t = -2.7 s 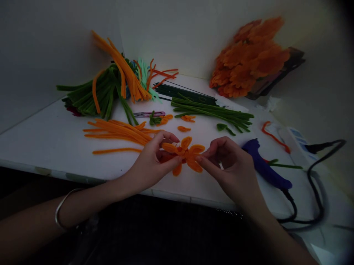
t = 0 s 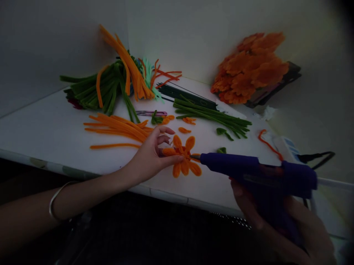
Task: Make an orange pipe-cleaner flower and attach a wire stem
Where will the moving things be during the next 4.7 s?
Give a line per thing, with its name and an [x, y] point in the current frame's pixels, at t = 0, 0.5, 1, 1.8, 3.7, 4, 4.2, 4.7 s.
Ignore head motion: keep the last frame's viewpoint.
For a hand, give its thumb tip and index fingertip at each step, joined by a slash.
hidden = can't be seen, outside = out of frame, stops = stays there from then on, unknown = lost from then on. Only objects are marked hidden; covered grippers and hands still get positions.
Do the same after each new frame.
blue hot glue gun: hidden [260, 184] [259, 180] [257, 174] [247, 173] [246, 173] stops
left hand: [185, 157]/[173, 135] [185, 157]/[172, 136] [183, 156]/[172, 136] [210, 153]/[223, 116] [295, 146]/[263, 162] [304, 145]/[262, 162] [299, 145]/[260, 161] [294, 146]/[257, 161]

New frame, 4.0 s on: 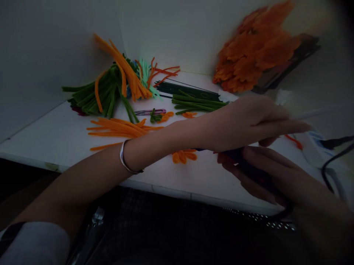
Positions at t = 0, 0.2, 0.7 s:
left hand: [312, 127]/[266, 150] [306, 127]/[263, 150] [301, 128]/[260, 150]

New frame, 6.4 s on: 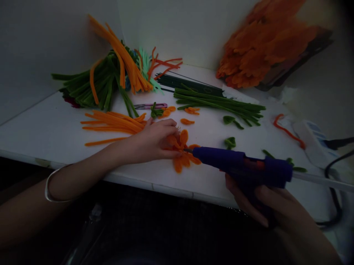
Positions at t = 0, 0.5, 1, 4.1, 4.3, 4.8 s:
blue hot glue gun: [250, 173] [251, 174] [251, 175] [279, 159] stops
orange pipe-cleaner petal: [187, 121] [187, 121] [187, 121] [187, 121] [187, 121] [209, 114]
left hand: [183, 154]/[177, 147] [183, 154]/[177, 146] [181, 154]/[177, 146] [184, 166]/[180, 143] [184, 166]/[181, 144] [186, 163]/[180, 142]

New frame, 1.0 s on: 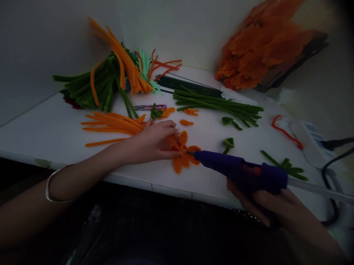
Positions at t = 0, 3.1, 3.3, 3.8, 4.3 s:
blue hot glue gun: [249, 175] [274, 158] stops
orange pipe-cleaner petal: [186, 122] [186, 122] [186, 122] [208, 115] [203, 150]
left hand: [181, 154]/[176, 147] [183, 167]/[179, 144] [183, 166]/[181, 145] [185, 163]/[179, 142] [190, 159]/[184, 135]
right hand: [245, 186]/[232, 186] [273, 122]/[260, 116] [197, 123]/[192, 120] [206, 119]/[207, 119] [203, 148]/[211, 148]

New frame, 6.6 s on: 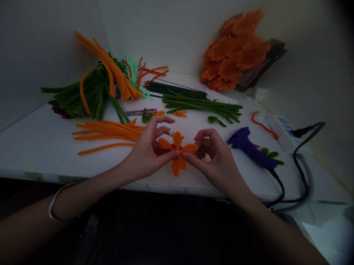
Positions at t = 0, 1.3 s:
black power cord: [294, 155] [307, 152]
left hand: [187, 155]/[173, 125] [181, 146]/[165, 120]
right hand: [183, 154]/[195, 142] [333, 113]/[329, 120]

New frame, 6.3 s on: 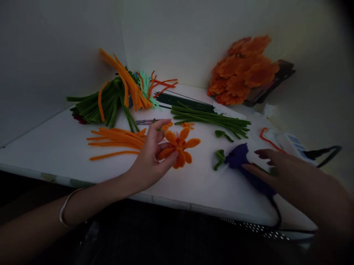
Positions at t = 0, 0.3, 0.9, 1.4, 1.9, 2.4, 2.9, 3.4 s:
orange pipe-cleaner flower: [179, 147] [180, 151] [183, 157] [183, 159] [183, 159] [182, 159] [181, 157] [180, 153]
orange pipe-cleaner petal: [187, 126] [187, 126] [200, 119] [188, 166] [190, 162] [187, 162] stops
left hand: [182, 153]/[172, 124] [181, 156]/[173, 126] [182, 161]/[178, 132] [182, 160]/[177, 135] [182, 159]/[176, 135] [182, 158]/[174, 135] [182, 155]/[173, 135] [180, 150]/[170, 131]
right hand: [243, 163]/[255, 158] [205, 133]/[201, 130] [202, 120]/[198, 120] [199, 172]/[196, 179] [196, 175]/[188, 173] [194, 171]/[185, 162] [190, 174]/[181, 163] [192, 167]/[193, 176]

